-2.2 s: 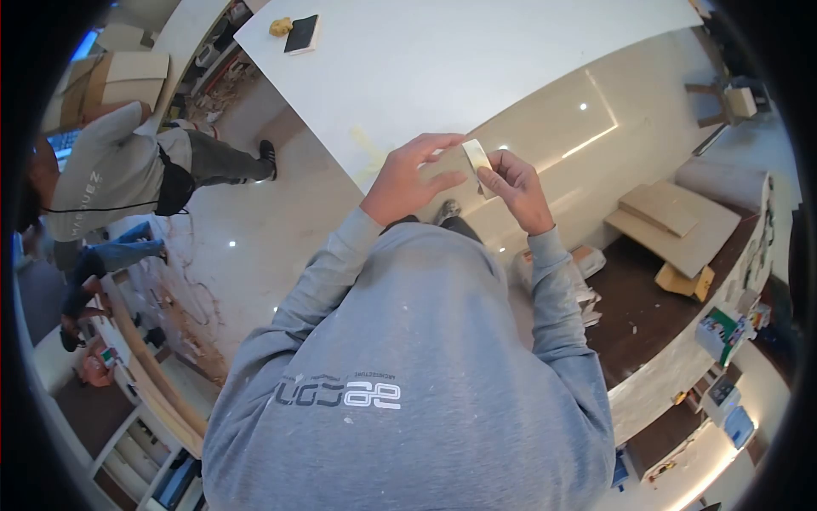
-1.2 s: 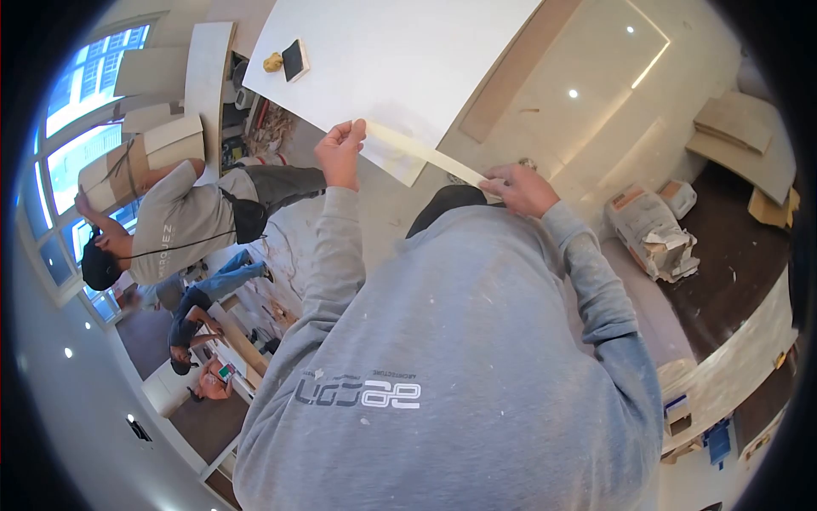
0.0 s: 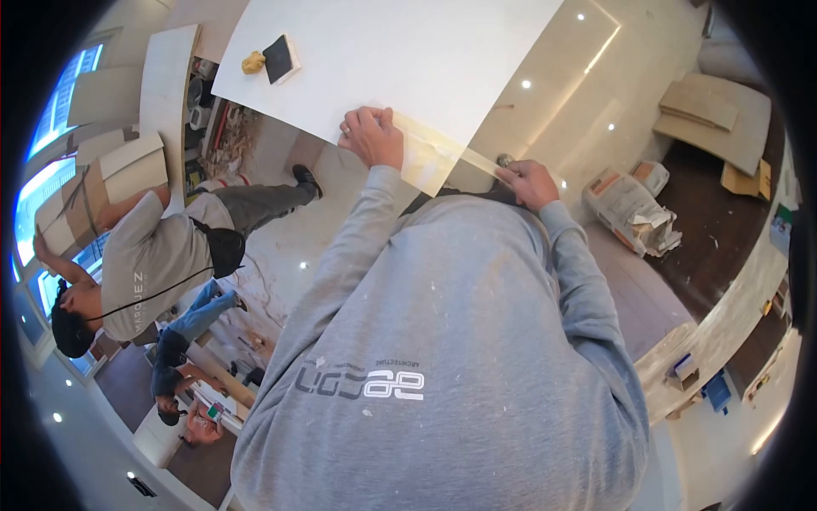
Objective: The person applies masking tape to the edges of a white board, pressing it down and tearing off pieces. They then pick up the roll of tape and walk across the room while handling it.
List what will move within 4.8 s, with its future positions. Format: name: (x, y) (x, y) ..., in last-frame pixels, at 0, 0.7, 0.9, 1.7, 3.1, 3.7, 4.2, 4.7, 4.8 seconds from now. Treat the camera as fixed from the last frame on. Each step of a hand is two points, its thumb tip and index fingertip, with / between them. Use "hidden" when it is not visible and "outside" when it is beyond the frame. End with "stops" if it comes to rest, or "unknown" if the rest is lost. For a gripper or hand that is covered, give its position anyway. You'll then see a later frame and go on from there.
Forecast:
roll of masking tape: (509, 179) (478, 152) (471, 145) (472, 145) (475, 147) (474, 154) stops
long strip of masking tape: (447, 146) (432, 132) (432, 131) (427, 131) (437, 149) (439, 156) (445, 145) (445, 141) (445, 136)
left hand: (389, 114)/(381, 118) (391, 112)/(381, 115) (383, 111)/(375, 113) (435, 171)/(425, 131) (430, 184)/(439, 149) (427, 181)/(437, 147) (424, 172)/(428, 137) (417, 153)/(412, 119) unknown
right hand: (499, 171)/(505, 181) (467, 147)/(473, 151) (456, 144)/(463, 150) (460, 145)/(460, 145) (461, 147)/(464, 155) (465, 149)/(471, 162) stops

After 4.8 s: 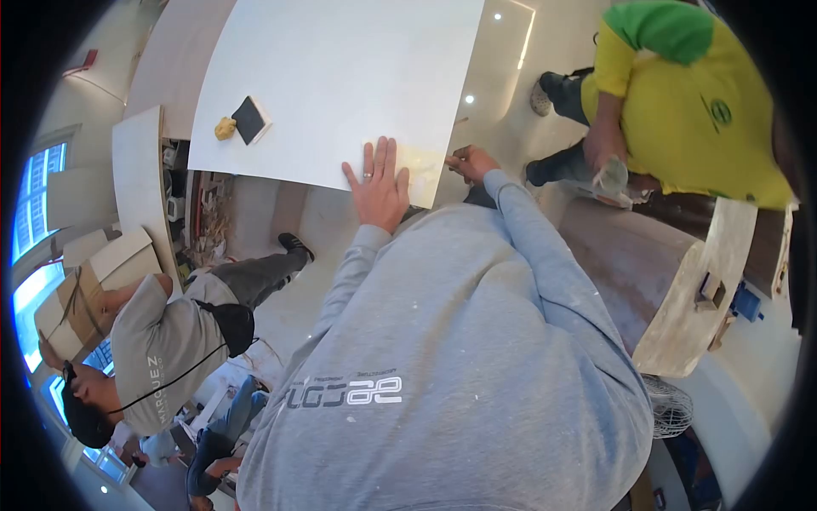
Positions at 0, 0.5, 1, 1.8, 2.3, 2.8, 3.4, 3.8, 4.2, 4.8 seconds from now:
roll of masking tape: (456, 162) hidden hidden (448, 156) hidden hidden hidden (446, 164) (473, 168) (475, 172)
long strip of masking tape: (421, 155) (419, 151) (411, 152) (435, 140) hidden hidden hidden (420, 150) (427, 145) (419, 144)
right hand: (444, 159)/(452, 166) (435, 158)/(439, 155) (436, 159)/(440, 156) (436, 156)/(442, 166) (423, 155)/(424, 159) (427, 159)/(429, 167) (422, 156)/(423, 164) (439, 163)/(438, 166) (470, 177)/(458, 159) (474, 174)/(472, 173)

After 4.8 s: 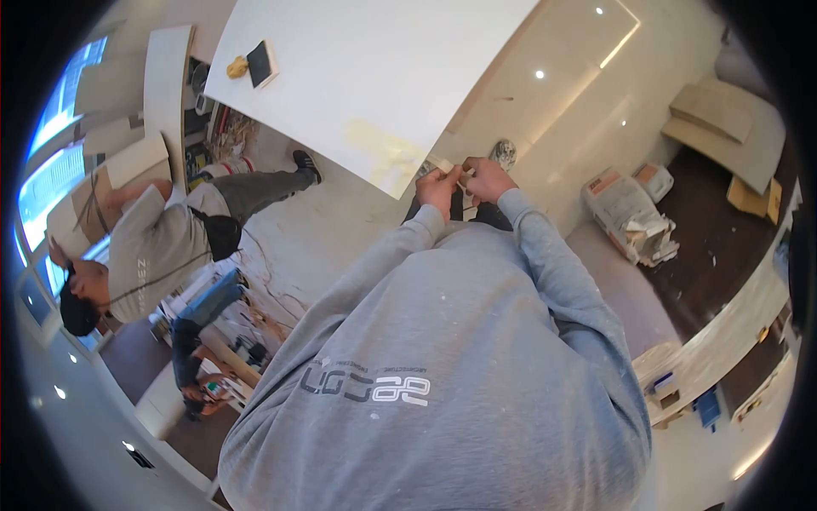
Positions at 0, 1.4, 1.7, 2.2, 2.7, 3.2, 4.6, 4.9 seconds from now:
roll of masking tape: (463, 176) (440, 42) (440, 17) (455, 20) stops
left hand: (459, 166)/(457, 176) (464, 155)/(456, 158) (465, 163)/(461, 164) (423, 144)/(410, 147) (431, 139)/(417, 139) (412, 159)/(406, 157) (403, 186)/(399, 150) (403, 199)/(394, 149)
right hand: (461, 179)/(463, 175) (429, 73)/(398, 56) (434, 48)/(409, 35) (392, 149)/(364, 142) (430, 154)/(430, 155) (422, 147)/(421, 151) stops

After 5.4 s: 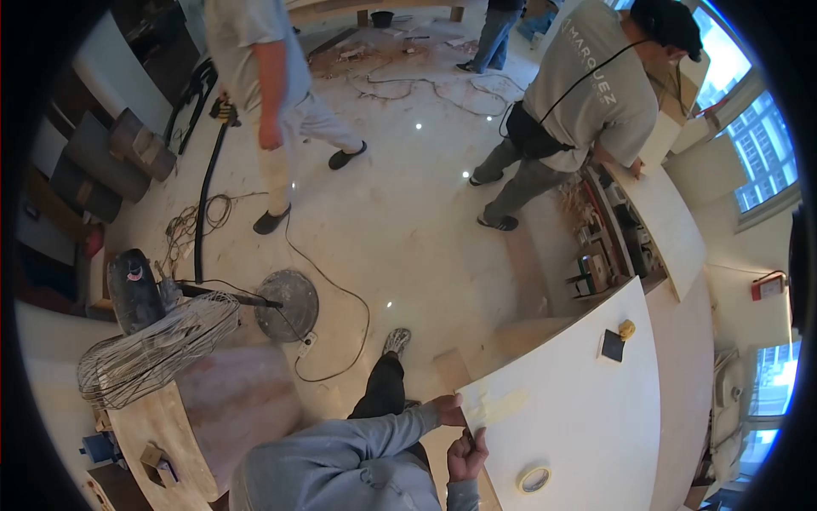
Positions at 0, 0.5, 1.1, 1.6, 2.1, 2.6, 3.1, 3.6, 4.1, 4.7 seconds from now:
long strip of masking tape: (499, 409) (499, 409) (499, 409) (499, 409) (492, 404) (447, 436) outside (519, 505) (519, 474) (510, 443)
left hand: (459, 394)/(488, 398) (455, 403)/(469, 402) (463, 383)/(481, 385) (456, 357)/(475, 371) (464, 362)/(466, 366) (418, 391)/(423, 381) (485, 429)/(503, 414) (419, 285)/(413, 287) (459, 420)/(485, 413) (444, 360)/(439, 357)
right hand: (484, 430)/(474, 424) (458, 434)/(461, 433) (461, 447)/(454, 441) (518, 407)/(526, 398) (521, 394)/(522, 392) (498, 457)/(505, 452) outside outside (504, 490)/(509, 496) (497, 470)/(501, 475)

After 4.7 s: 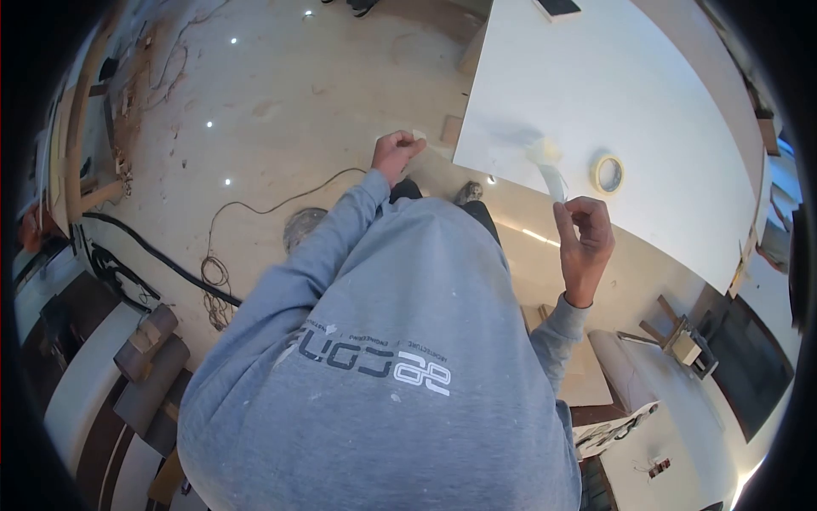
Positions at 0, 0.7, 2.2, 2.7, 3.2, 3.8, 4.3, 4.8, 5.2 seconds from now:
roll of masking tape: (606, 172) (606, 172) (606, 172) (606, 172) (614, 179) (647, 288) (608, 358) (652, 337) (661, 346)
long strip of masking tape: (549, 166) hidden (551, 178) (506, 136) (531, 142) (624, 258) (639, 302) (679, 307) (690, 298)
left hand: (425, 145)/(420, 147) (433, 150)/(462, 106) (531, 192)/(554, 158) (511, 118)/(507, 119) (551, 146)/(555, 136) (636, 265)/(631, 258) (648, 312)/(642, 313) (683, 314)/(684, 310) (694, 306)/(686, 306)
right hand: (559, 206)/(569, 208) (504, 169)/(513, 163) (534, 197)/(527, 184) (542, 197)/(535, 176) (594, 209)/(609, 191) (641, 307)/(642, 298) (611, 370)/(601, 359) (654, 348)/(649, 337) (659, 355)/(656, 344)

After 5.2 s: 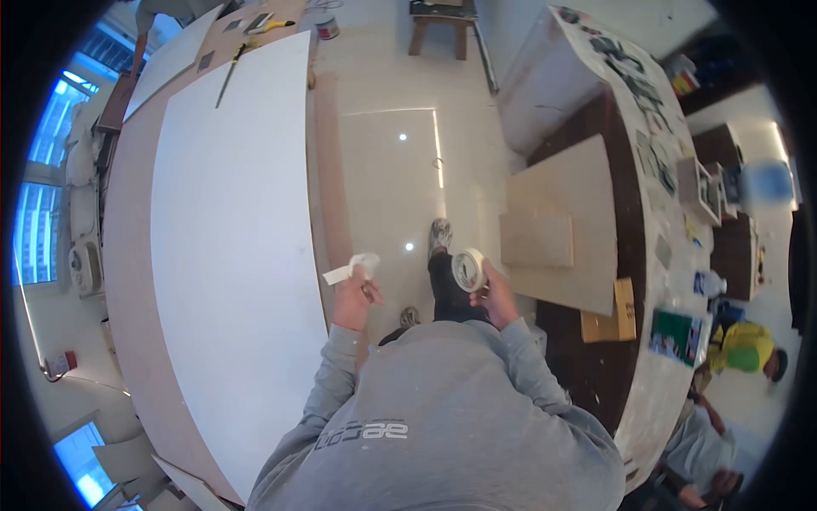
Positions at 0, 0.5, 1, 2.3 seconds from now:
roll of masking tape: (468, 270) (464, 65) hidden outside
long strip of masking tape: (352, 268) (356, 100) (344, 3) outside
left hand: (356, 267)/(370, 269) (356, 89)/(367, 102) outside/(356, 1) outside
right hand: (487, 260)/(471, 270) (477, 61)/(466, 74) (469, 86)/(484, 101) outside

